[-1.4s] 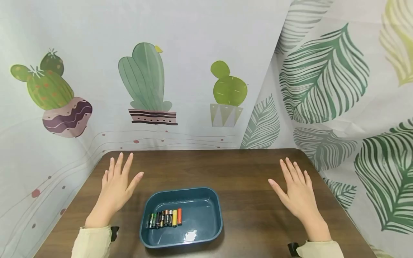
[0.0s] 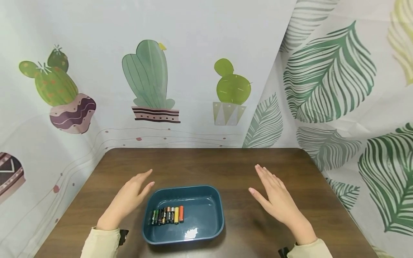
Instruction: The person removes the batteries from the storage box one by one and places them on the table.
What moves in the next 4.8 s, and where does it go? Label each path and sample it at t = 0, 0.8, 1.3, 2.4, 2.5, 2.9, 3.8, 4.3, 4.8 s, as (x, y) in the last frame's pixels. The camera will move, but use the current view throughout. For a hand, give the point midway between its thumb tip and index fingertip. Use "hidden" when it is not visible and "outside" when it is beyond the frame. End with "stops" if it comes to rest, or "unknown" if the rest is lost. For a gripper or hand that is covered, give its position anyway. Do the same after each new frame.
left hand: (153, 178) (156, 191) (157, 194) stops
right hand: (255, 179) (247, 188) unknown

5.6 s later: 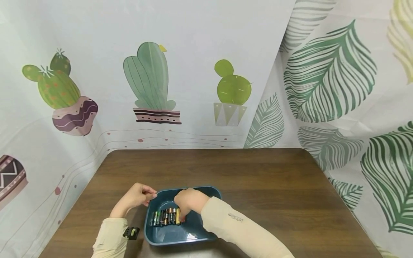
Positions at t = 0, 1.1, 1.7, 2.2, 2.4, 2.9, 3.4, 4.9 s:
red battery: (183, 219) hidden hidden hidden hidden (195, 207) (208, 202) (231, 205)
right hand: (182, 217) (183, 218) (185, 217) (186, 216) (185, 212) (194, 206) (209, 204) (234, 208)

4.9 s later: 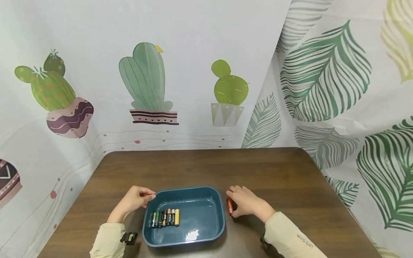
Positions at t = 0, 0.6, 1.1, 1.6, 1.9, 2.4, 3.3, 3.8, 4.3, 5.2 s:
right hand: (233, 208) (233, 208) (232, 208) (234, 208) (234, 207) (226, 194) (195, 193) (184, 198) (176, 206) (174, 218)

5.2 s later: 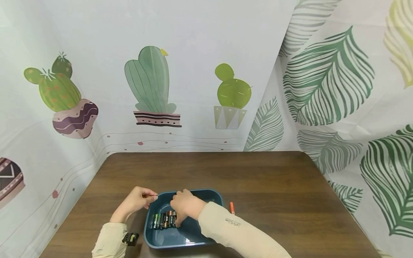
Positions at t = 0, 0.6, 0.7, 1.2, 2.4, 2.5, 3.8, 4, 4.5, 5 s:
yellow battery: hidden hidden hidden hidden hidden hidden (196, 202) (200, 199) (214, 197) (225, 198)
right hand: (176, 220) (176, 222) (177, 222) (177, 222) (180, 218) (181, 218) (196, 205) (202, 203) (217, 201) (227, 201)

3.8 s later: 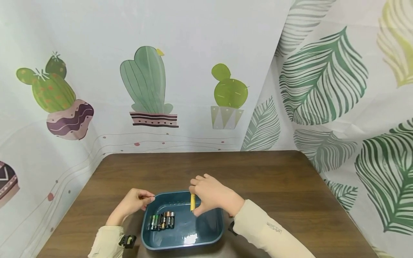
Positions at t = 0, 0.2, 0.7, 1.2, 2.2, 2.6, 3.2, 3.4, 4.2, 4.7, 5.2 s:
yellow battery: (193, 202) (197, 199) (211, 197) (222, 198) (235, 207) stops
right hand: (194, 206) (199, 203) (214, 201) (224, 201) (237, 210) stops

